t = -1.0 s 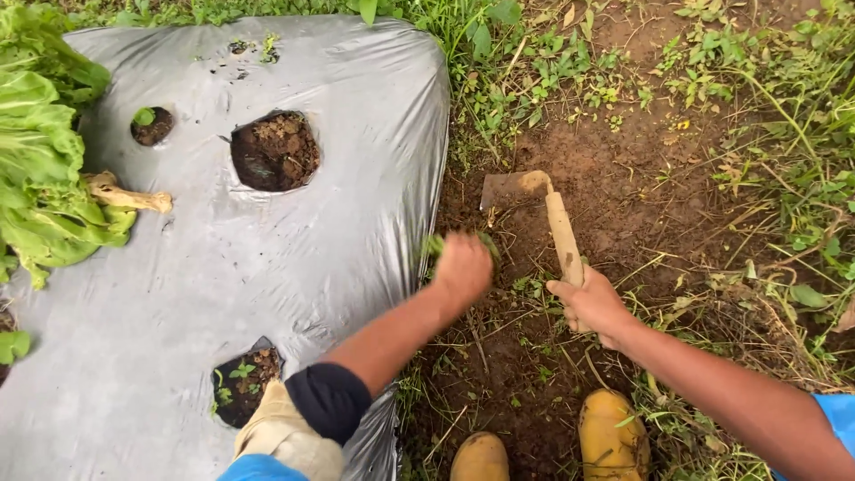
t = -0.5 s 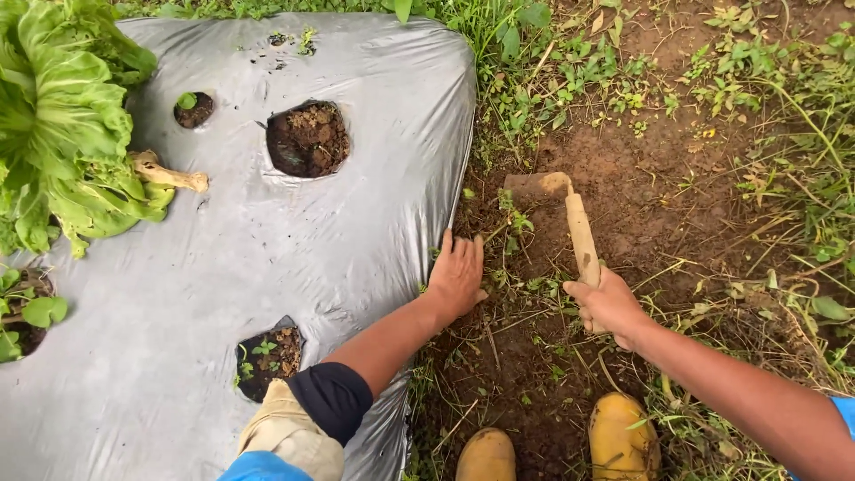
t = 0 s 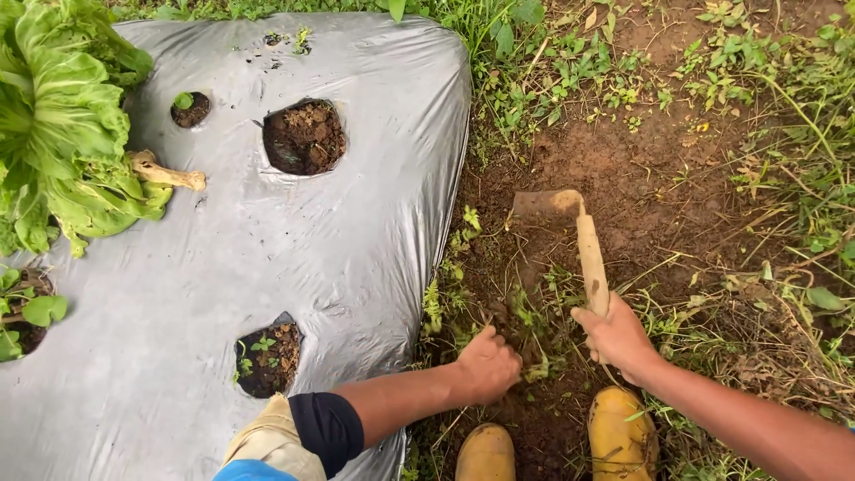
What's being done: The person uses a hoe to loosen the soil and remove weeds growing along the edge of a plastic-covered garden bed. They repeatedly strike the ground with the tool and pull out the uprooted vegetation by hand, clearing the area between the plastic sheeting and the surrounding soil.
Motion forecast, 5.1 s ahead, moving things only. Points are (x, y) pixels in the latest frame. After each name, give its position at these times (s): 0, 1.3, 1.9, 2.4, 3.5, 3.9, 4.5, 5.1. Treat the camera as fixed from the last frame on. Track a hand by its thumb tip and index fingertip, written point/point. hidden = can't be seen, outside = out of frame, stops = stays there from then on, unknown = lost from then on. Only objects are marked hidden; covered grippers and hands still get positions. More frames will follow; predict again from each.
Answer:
small hoe with wooden handle: (586, 238) (547, 277) (538, 290) (534, 295) (602, 270) (588, 311) outside outside
clump of uprooted green weeds: (529, 327) (525, 327) (525, 327) (531, 337) (577, 330) (579, 333) (803, 308) (793, 319)
left hand: (504, 380)/(491, 375) (485, 343)/(481, 331) (494, 322)/(502, 308) (499, 340)/(502, 328) (519, 342)/(534, 344) (522, 341)/(547, 338) (799, 315)/(816, 315) (715, 324)/(759, 293)
right hand: (574, 310)/(579, 298) (591, 357)/(589, 345) (577, 373)/(576, 359) (585, 350)/(582, 335) (619, 353)/(618, 335) (628, 398)/(632, 380) outside (799, 420)/(826, 433)

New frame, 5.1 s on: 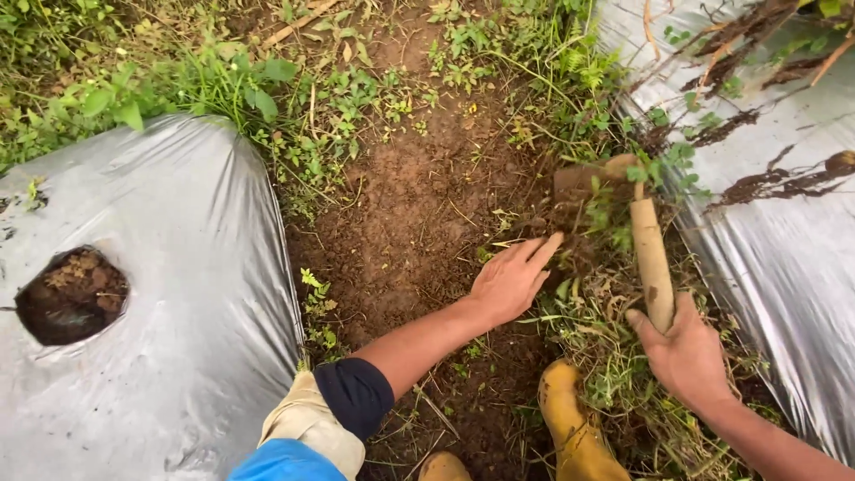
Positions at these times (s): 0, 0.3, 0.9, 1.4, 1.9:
small hoe with wooden handle: (645, 230) (620, 248) (602, 260) (610, 163) (419, 226)
clump of uprooted green weeds: (588, 240) (569, 238) (569, 244) (560, 249) hidden
left hand: (544, 271)/(558, 232) (534, 254)/(538, 244) (542, 247)/(567, 232) (540, 270)/(548, 250) (448, 323)/(441, 319)
right hand: (630, 318)/(652, 316) (616, 324)/(636, 328) (596, 338)/(611, 340) (578, 251)/(602, 264) (437, 296)/(457, 294)

